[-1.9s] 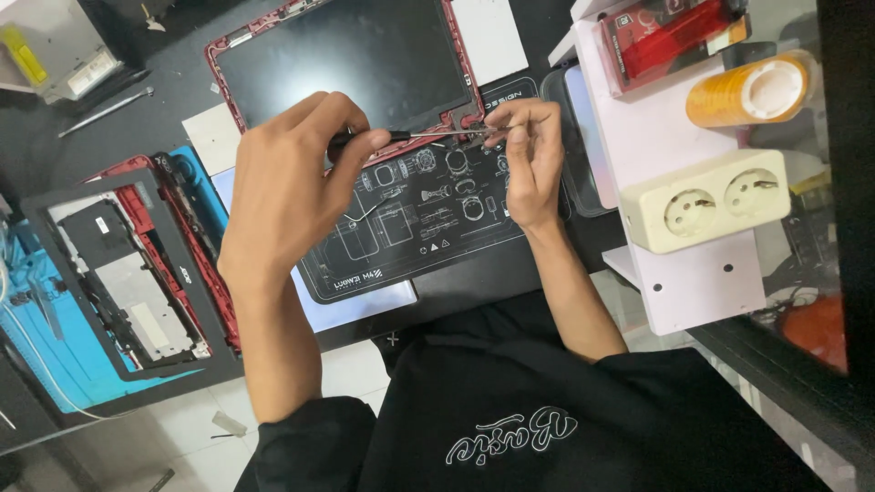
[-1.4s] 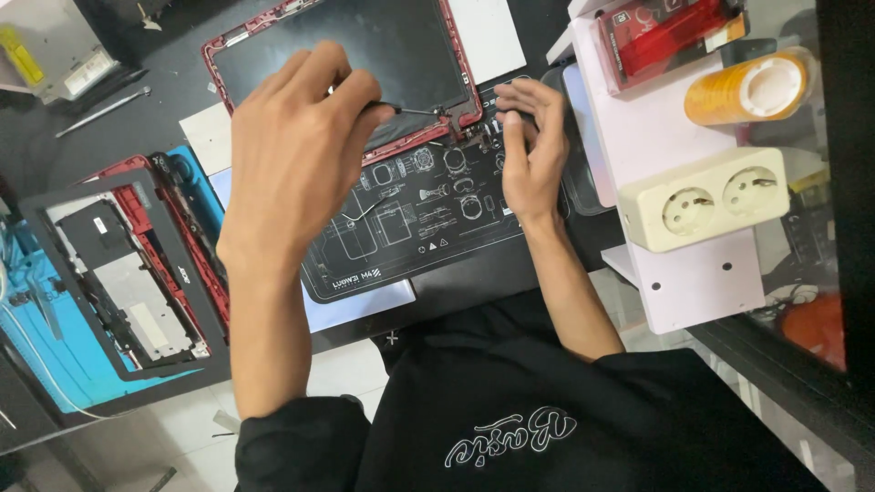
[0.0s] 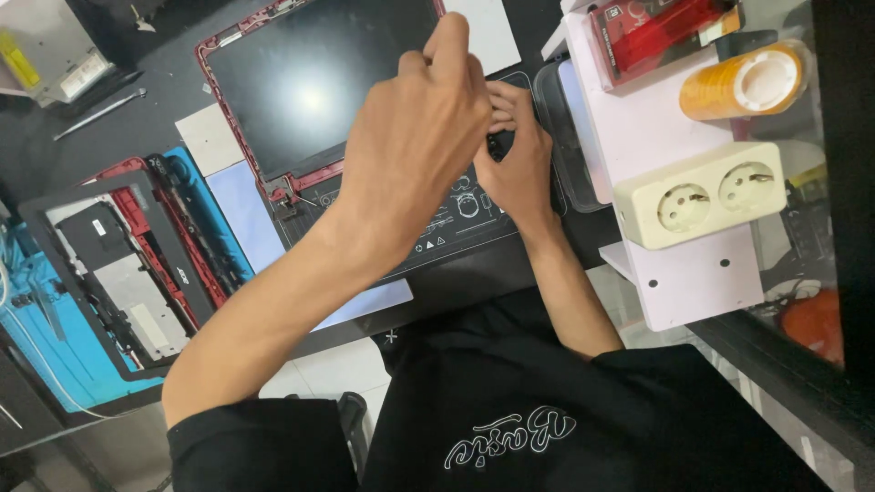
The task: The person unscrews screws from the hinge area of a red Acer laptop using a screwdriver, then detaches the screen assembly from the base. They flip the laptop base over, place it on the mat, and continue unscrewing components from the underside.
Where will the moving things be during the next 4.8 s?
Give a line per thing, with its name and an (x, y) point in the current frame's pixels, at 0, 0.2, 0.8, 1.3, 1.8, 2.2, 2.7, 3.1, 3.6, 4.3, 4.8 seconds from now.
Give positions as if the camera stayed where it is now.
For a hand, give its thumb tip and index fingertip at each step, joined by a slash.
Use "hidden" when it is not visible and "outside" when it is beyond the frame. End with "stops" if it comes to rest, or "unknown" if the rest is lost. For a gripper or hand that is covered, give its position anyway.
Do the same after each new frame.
black-handled screwdriver: hidden hidden hidden hidden hidden hidden hidden hidden hidden (326, 103) (198, 170)
left hand: (442, 89)/(431, 81) (463, 94)/(455, 80) (452, 103)/(451, 102) (464, 96)/(451, 92) (472, 96)/(464, 97) (454, 90)/(446, 88) (373, 110)/(385, 95) (367, 125)/(386, 104) (393, 119)/(401, 110) (311, 100)/(285, 104) (199, 193)/(198, 196)
right hand: (471, 127)/(486, 86) (468, 131)/(489, 92) (459, 134)/(491, 81) (456, 136)/(487, 92) (461, 137)/(481, 99) (470, 132)/(486, 97) (477, 129)/(484, 89) (476, 130)/(483, 90) (476, 129)/(485, 89) (466, 136)/(462, 103) (458, 153)/(438, 126)

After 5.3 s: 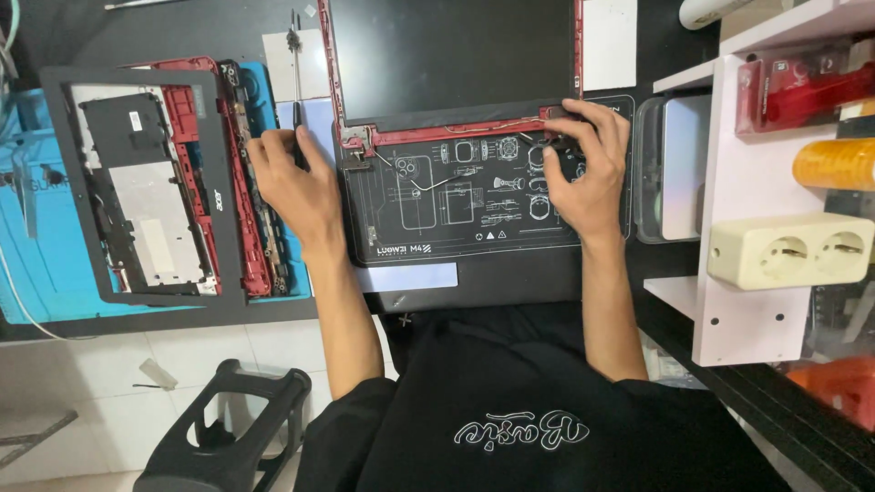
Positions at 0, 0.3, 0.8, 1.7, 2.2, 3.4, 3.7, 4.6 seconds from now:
left hand: (300, 132)/(293, 141) (305, 132)/(294, 132) (515, 166)/(508, 132) (535, 158)/(535, 119) (537, 165)/(542, 118) (527, 166)/(551, 121) (526, 173)/(547, 125) (525, 161)/(533, 136)

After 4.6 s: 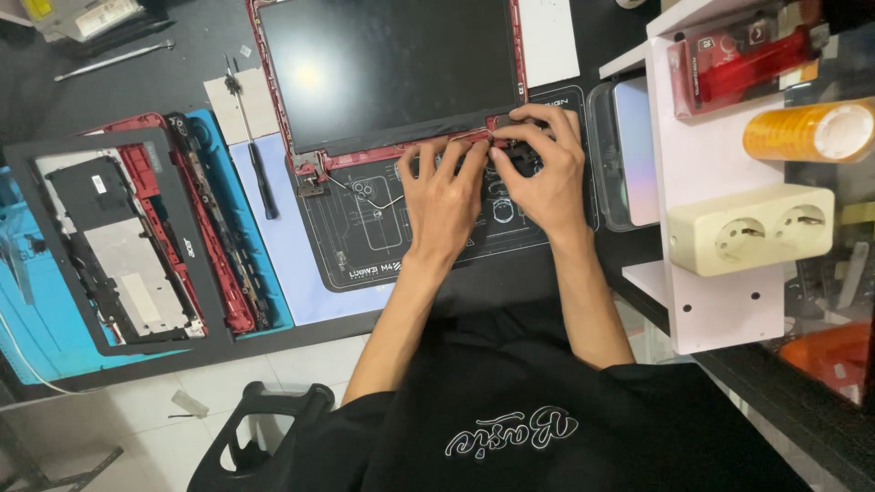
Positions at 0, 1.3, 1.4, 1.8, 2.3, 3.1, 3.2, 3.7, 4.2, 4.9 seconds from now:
left hand: (479, 165)/(481, 140) (489, 162)/(495, 145) (488, 161)/(496, 144) (488, 162)/(497, 140) (488, 163)/(489, 147) (478, 174)/(480, 155) (479, 176)/(480, 157) (458, 177)/(452, 158) (487, 163)/(486, 153) (485, 168)/(490, 144)

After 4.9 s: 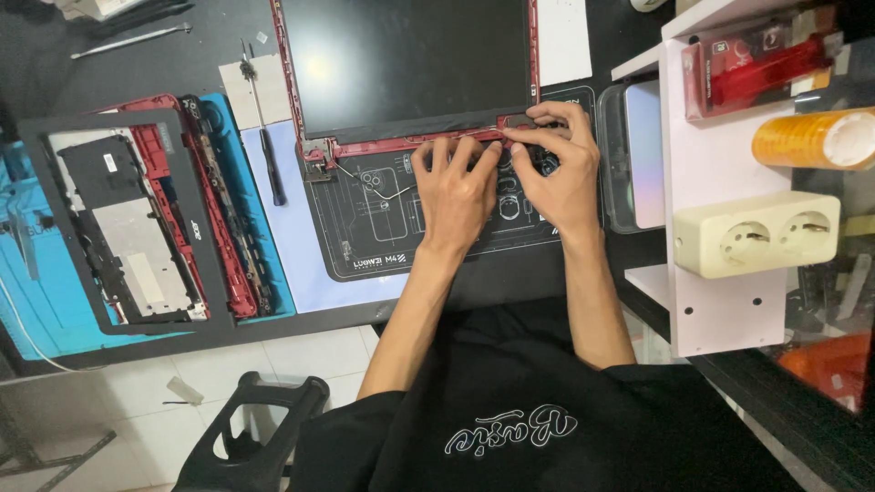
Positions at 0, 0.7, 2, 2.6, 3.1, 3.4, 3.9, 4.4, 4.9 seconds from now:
black Acer screen bezel: (126, 223) (126, 223) (126, 223) (130, 222) (128, 228) (109, 188) (398, 55) (411, 30) (406, 43)
left hand: (490, 166)/(497, 142) (450, 181)/(444, 159) (142, 338)/(111, 357) (157, 327)/(139, 335) (141, 334)/(121, 343) (123, 307)/(83, 310) (261, 88)/(238, 62) (295, 54)/(266, 22) (286, 48)/(260, 15)
right hand: (516, 146)/(508, 126) (500, 149)/(511, 131) (242, 139)/(234, 128) (137, 133)/(118, 104) unknown

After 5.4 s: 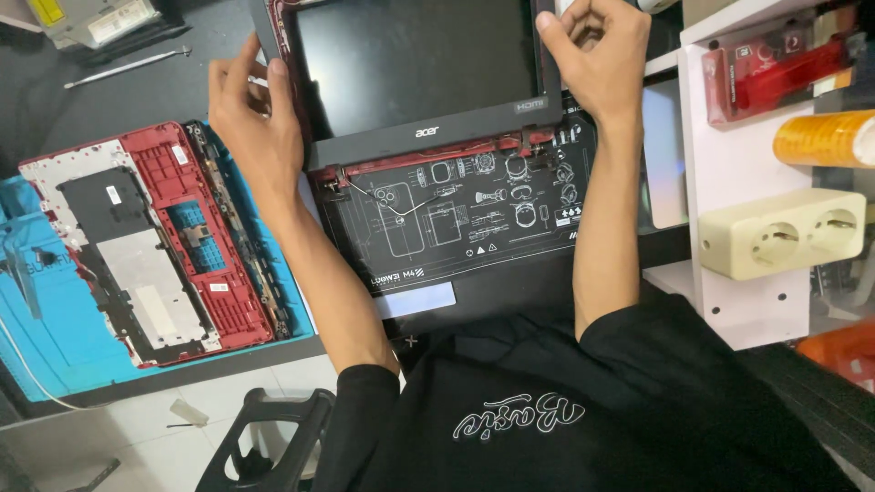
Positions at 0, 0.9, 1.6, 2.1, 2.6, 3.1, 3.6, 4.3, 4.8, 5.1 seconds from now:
red laptop screen assembly: (417, 71) (417, 71) (417, 71) (417, 71) (417, 71) (409, 73) (391, 83) (375, 12) (376, 14) (385, 16)
black Acer screen bezel: (410, 61) (412, 76) (415, 77) (414, 75) (414, 73) (412, 66) (401, 71) (389, 5) (389, 12) (396, 14)
left hand: (276, 62)/(252, 33) (283, 72)/(261, 42) (283, 84)/(272, 66) (297, 82)/(271, 65) (285, 70)/(267, 71) (251, 64)/(244, 48) (145, 71)/(182, 46) outside outside outside
right hand: (548, 19)/(563, 34) (538, 39)/(555, 54) (538, 52)/(560, 59) (538, 45)/(554, 22) (537, 40)/(553, 12) outside outside outside outside outside

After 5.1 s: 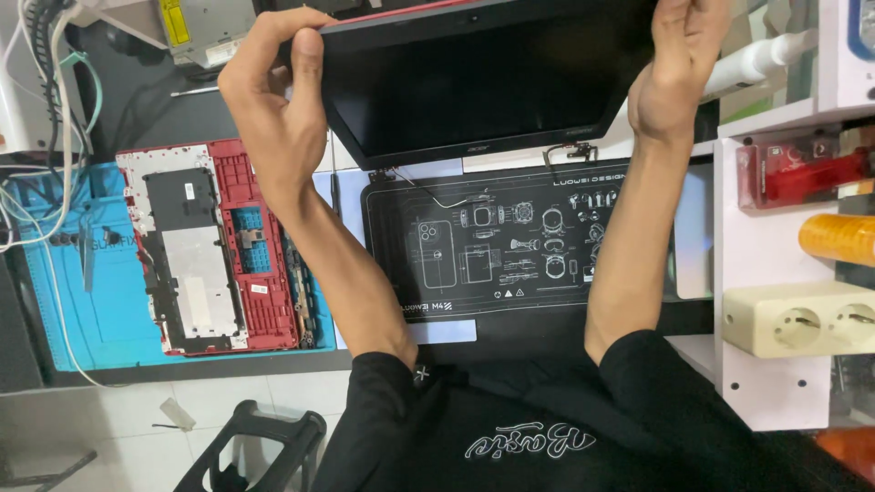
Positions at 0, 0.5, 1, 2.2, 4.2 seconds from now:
red laptop screen assembly: (481, 82) (495, 80) (490, 77) (448, 80) (453, 55)
black Acer screen bezel: (481, 82) (495, 80) (490, 77) (447, 80) (454, 56)
left hand: (316, 25)/(324, 25) (375, 20)/(368, 19) (452, 7)/(445, 7) outside (238, 97)/(273, 98)

